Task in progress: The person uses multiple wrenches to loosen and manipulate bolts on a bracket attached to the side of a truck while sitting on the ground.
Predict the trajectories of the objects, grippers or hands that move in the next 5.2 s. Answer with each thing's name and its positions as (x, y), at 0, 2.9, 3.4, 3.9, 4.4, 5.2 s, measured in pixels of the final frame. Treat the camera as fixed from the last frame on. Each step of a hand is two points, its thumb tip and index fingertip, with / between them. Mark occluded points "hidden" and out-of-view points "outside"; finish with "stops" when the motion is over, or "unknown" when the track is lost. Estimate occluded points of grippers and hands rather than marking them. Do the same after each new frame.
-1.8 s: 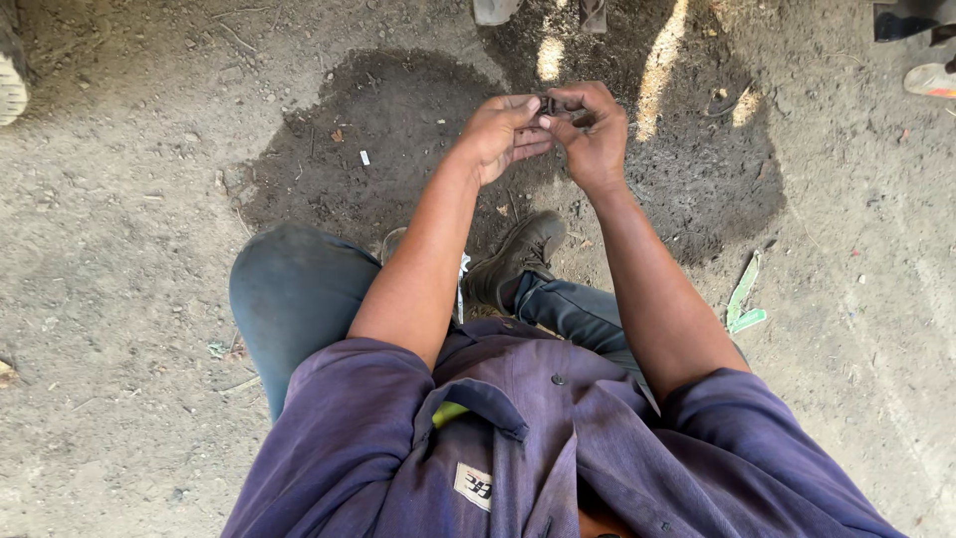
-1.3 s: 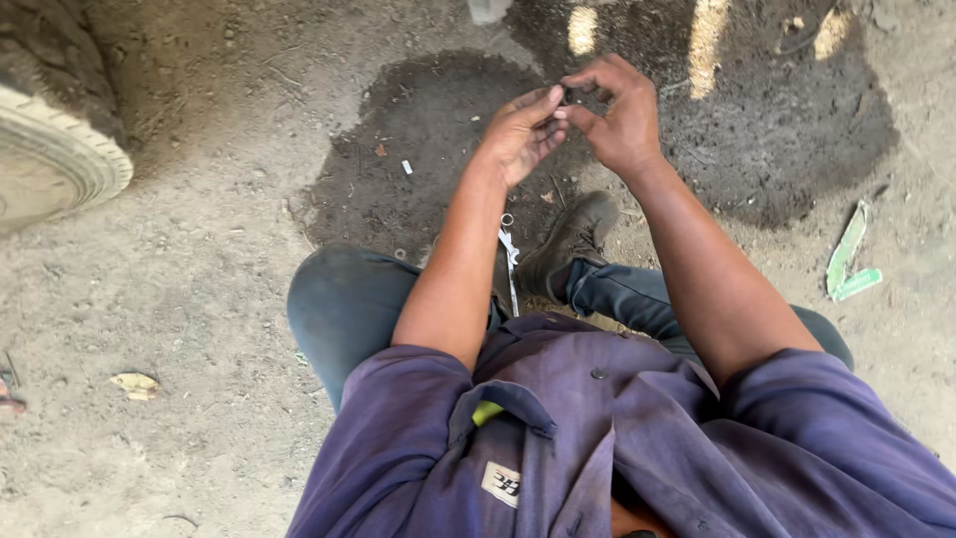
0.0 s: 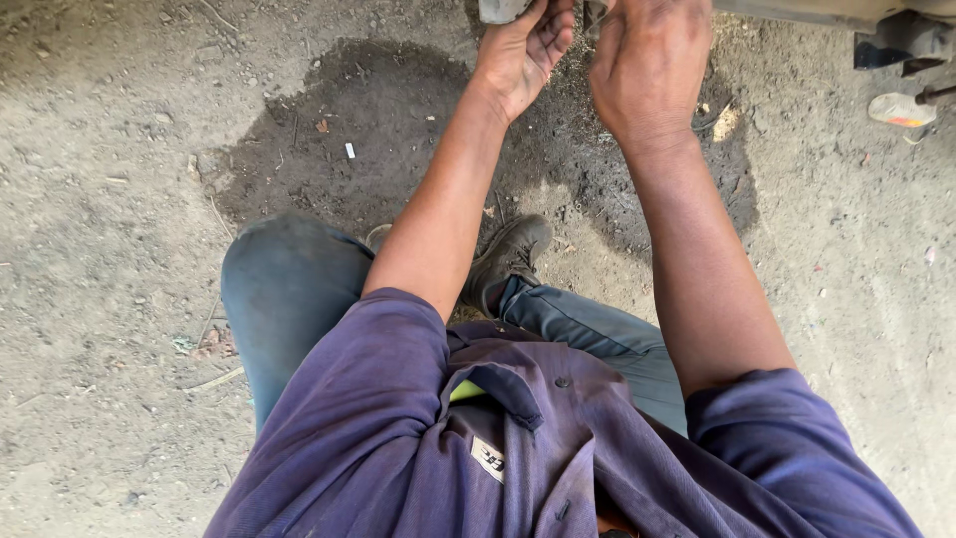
small dark metal nut: hidden (526, 52) (548, 88) (561, 91) (573, 93) (566, 81)
left hand: outside/(556, 0) (526, 22)/(541, 31) (532, 59)/(559, 63) (556, 76)/(561, 68) (566, 95)/(571, 77) (554, 85)/(560, 70)
right hand: (634, 20)/(623, 2) (624, 37)/(626, 25) (550, 98)/(560, 82) (601, 82)/(594, 83) (588, 89)/(583, 88) (586, 89)/(580, 80)

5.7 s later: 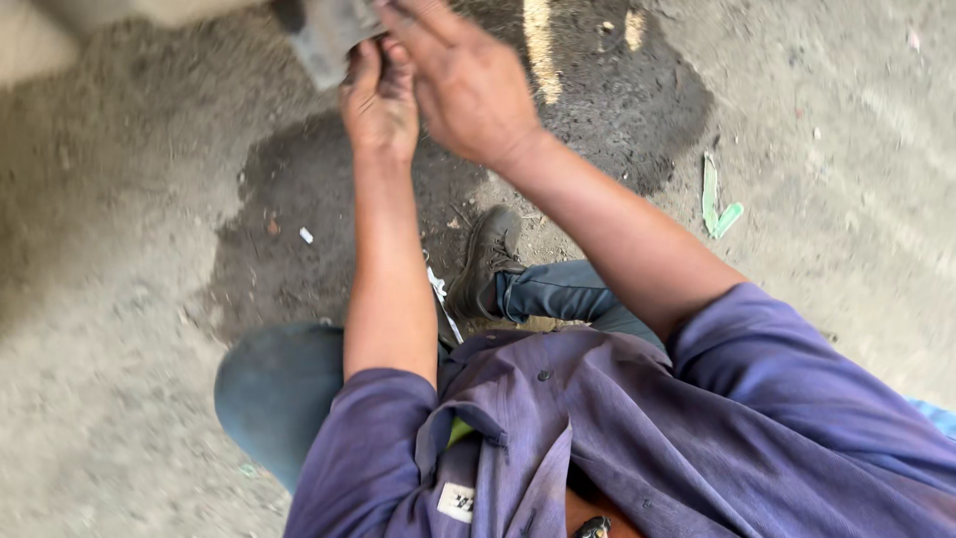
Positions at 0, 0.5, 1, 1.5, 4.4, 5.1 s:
left hand: (365, 45)/(368, 34) (355, 46)/(378, 18) (366, 37)/(394, 8) (355, 45)/(374, 9) (387, 47)/(401, 42) (404, 58)/(421, 52)
right hand: (413, 66)/(389, 14) (416, 62)/outside (414, 68)/outside (421, 65)/outside (419, 74)/(422, 49) (446, 92)/(397, 50)

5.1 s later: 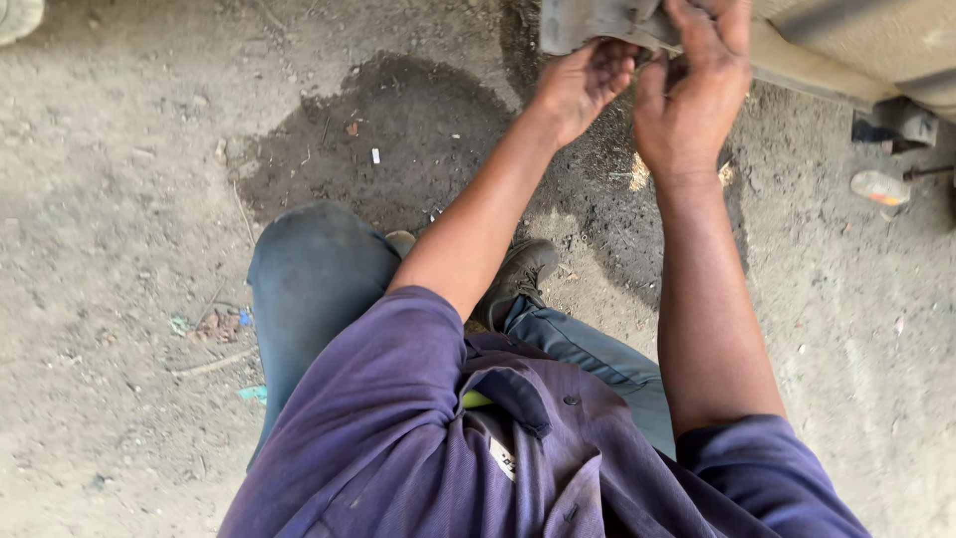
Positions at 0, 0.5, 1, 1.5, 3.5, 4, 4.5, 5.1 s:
left hand: (600, 39)/(616, 43) (553, 62)/(564, 56) (544, 48)/(568, 40) (546, 39)/(573, 27) unknown
right hand: (676, 69)/(670, 5) (635, 70)/(650, 12) (636, 72)/(650, 20) (629, 69)/(652, 11) unknown

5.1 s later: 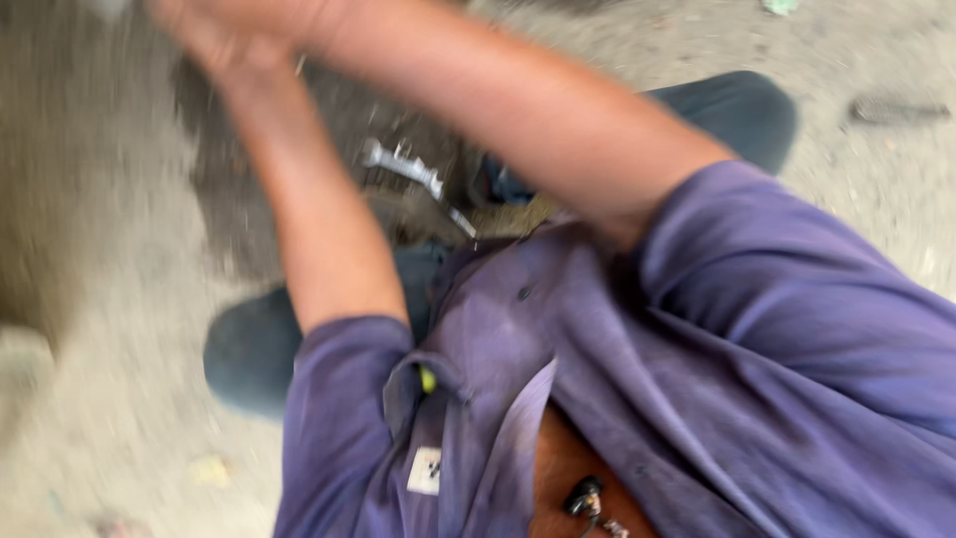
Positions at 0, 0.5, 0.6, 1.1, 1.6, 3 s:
silver open-end wrench: (405, 167) (405, 167) (318, 139) (309, 129) (172, 121) outside
long silver ring wrench: (447, 206) (447, 206) (416, 178) (409, 172) (355, 89) (233, 121)
left hand: (310, 18)/(304, 25) (412, 147)/(400, 158) (416, 148)/(405, 160) (413, 147)/(402, 153) (402, 86)/(377, 67) (256, 27)/outside

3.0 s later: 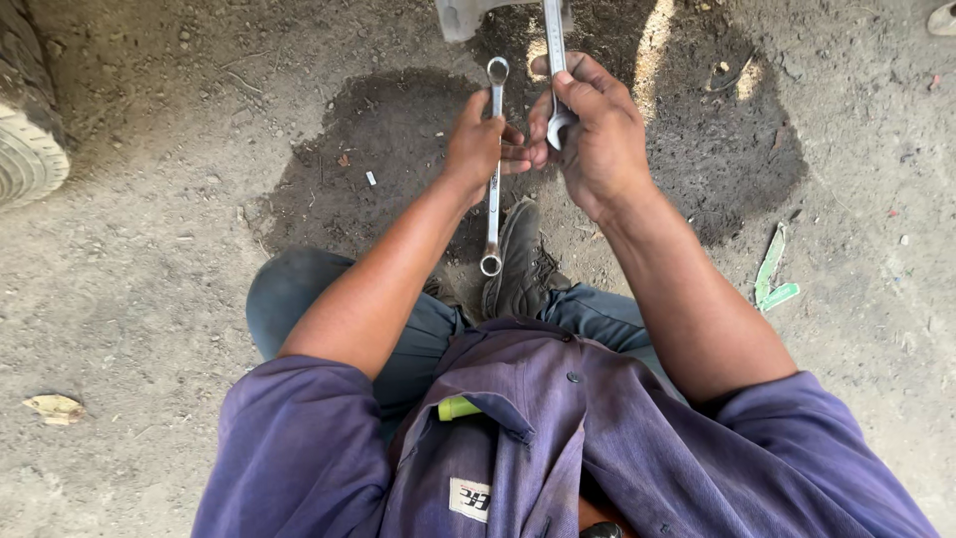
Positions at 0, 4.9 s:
long silver ring wrench: (494, 167) (488, 140)
left hand: (498, 118)/(489, 88) (494, 78)/(505, 91)

